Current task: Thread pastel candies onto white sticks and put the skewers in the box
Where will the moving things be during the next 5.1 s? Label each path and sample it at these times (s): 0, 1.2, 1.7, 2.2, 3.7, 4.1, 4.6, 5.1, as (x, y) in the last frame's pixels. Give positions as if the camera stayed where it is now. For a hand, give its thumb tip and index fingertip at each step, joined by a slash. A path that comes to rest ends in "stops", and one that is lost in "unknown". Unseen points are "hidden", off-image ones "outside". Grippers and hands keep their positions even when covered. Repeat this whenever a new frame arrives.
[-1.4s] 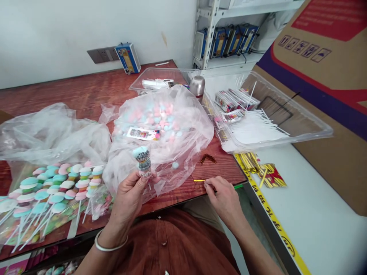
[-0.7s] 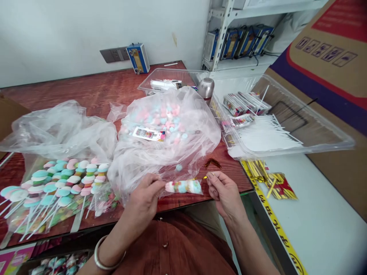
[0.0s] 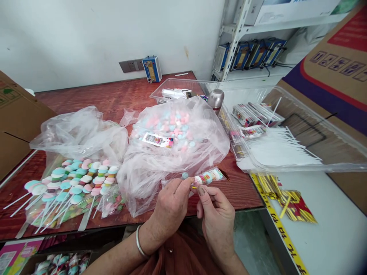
pastel candy skewer in printed wrapper: (208, 177) (204, 167) (174, 182) (139, 200) (159, 182) (128, 266) hidden hidden
gold twist tie: (194, 186) (194, 182) (167, 183) (137, 184) (166, 195) hidden hidden hidden
left hand: (188, 189)/(194, 180) (193, 183)/(197, 181) unknown
right hand: (201, 191)/(197, 192) (199, 182)/(199, 185) unknown

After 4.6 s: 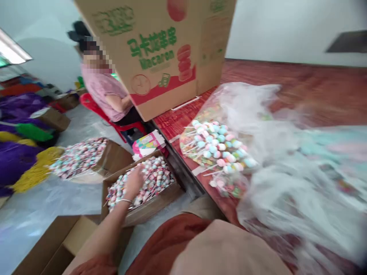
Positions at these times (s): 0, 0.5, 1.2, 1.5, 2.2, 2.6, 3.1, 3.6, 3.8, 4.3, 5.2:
printed clear candy wrapper: hidden hidden (344, 182) outside outside outside outside (195, 155) (183, 152) (213, 154) outside
pink, white and green candy skewer: hidden hidden hidden hidden hidden hidden hidden (237, 160) (228, 158) (239, 156) outside
left hand: (148, 170)/(149, 171) (160, 163)/(159, 158) (353, 246)/outside outside outside outside outside (193, 143)/(190, 148) (177, 140)/(176, 146) (209, 141)/(207, 146) outside

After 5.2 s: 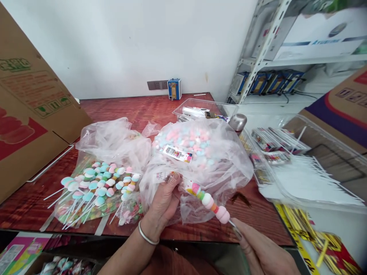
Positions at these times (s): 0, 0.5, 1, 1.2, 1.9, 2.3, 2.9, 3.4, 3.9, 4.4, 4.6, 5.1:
printed clear candy wrapper: (179, 182) (187, 182) (189, 186) (191, 188) (199, 191) (204, 187) (207, 190) (199, 193) (227, 236) (239, 212) (241, 209) (227, 190)
pink, white and green candy skewer: (210, 203) (201, 206) (201, 204) (203, 203) (199, 191) (204, 187) (207, 190) (199, 193) (228, 236) (239, 212) (241, 209) (227, 190)
gold twist tie: hidden hidden hidden hidden hidden hidden hidden hidden (247, 243) (226, 216) (223, 213) (219, 208)
left hand: (179, 174)/(177, 177) (189, 172)/(188, 175) (194, 176)/(191, 179) (193, 174)/(194, 178) (209, 190)/(212, 191) (221, 203)/(225, 200) (218, 207)/(219, 206) (204, 206)/(203, 211) (200, 223)/(211, 233) (217, 218)/(228, 214) (219, 211)/(223, 211) (222, 204)/(220, 207)
right hand: (238, 238)/(226, 221) (220, 230)/(211, 240) (216, 233)/(214, 237) (219, 227)/(214, 242) (218, 224)/(211, 225) (219, 210)/(213, 214) (220, 213)/(216, 221) (240, 224)/(236, 220) (252, 215)/(251, 224) (231, 224)/(229, 234) (226, 221)/(226, 230) (222, 213)/(220, 207)

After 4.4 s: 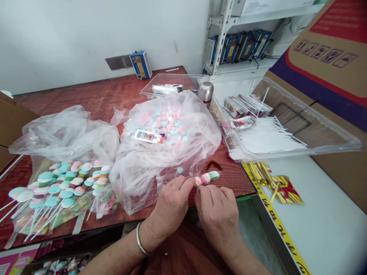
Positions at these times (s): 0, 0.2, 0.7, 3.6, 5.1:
printed clear candy wrapper: (207, 178) (209, 175) (196, 161) hidden hidden
pink, white and green candy skewer: (207, 178) (209, 175) (196, 161) hidden hidden
gold twist tie: (196, 184) (194, 182) (189, 179) hidden hidden
printed clear candy wrapper: hidden hidden hidden (150, 137) (107, 186)
left hand: (188, 188)/(198, 182) (190, 182)/(194, 181) (190, 175)/(190, 178) unknown
right hand: (200, 190)/(199, 199) (196, 188)/(196, 196) (192, 182)/(191, 178) (162, 135)/(163, 139) (135, 179)/(134, 175)

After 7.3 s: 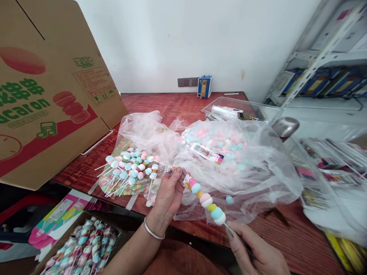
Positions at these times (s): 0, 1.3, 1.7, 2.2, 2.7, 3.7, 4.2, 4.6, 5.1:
printed clear candy wrapper: (179, 175) (204, 179) (208, 182) (207, 182) (212, 184) (206, 186) (210, 185) (209, 184) (214, 184)
pink, yellow and blue candy skewer: (206, 201) (219, 207) (221, 206) (221, 204) (222, 204) (217, 207) (221, 204) (218, 204) (227, 204)
left hand: (182, 168)/(178, 169) (208, 173)/(216, 180) (213, 176)/(220, 187) (211, 178)/(217, 182) (220, 185)/(222, 186) (204, 172)/(217, 180) (204, 176)/(218, 189) (205, 179)/(219, 190) (213, 177)/(218, 172)
right hand: (229, 236)/(222, 226) (233, 231)/(226, 248) (232, 229)/(227, 239) (231, 234)/(227, 238) (233, 224)/(225, 234) (233, 232)/(221, 230) (240, 232)/(226, 229) (233, 236)/(227, 222) (246, 226)/(233, 229)

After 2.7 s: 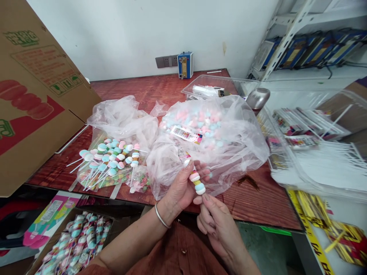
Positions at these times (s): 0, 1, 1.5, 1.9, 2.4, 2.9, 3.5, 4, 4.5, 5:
printed clear candy wrapper: (187, 162) (182, 164) (185, 163) (185, 163) (187, 162) (194, 151) (194, 150) (197, 150) (196, 151) (198, 146)
pink, yellow and blue candy skewer: (196, 178) (192, 182) (196, 179) (193, 179) (199, 177) (203, 171) (205, 169) (204, 168) (203, 168) (206, 167)
left hand: (193, 161)/(196, 162) (179, 152)/(191, 158) (180, 156)/(192, 166) (181, 158)/(193, 166) (185, 154)/(191, 149) (192, 145)/(196, 147) (199, 147)/(203, 149) (195, 144)/(203, 149) (195, 145)/(201, 153) (197, 145)/(207, 152)
right hand: (204, 194)/(198, 203) (205, 201)/(197, 200) (211, 199)/(201, 199) (206, 204)/(201, 193) (216, 194)/(206, 198) (216, 196)/(209, 192) (221, 192)/(215, 189) (215, 193)/(212, 186) (218, 192)/(213, 185) (218, 185)/(212, 194)

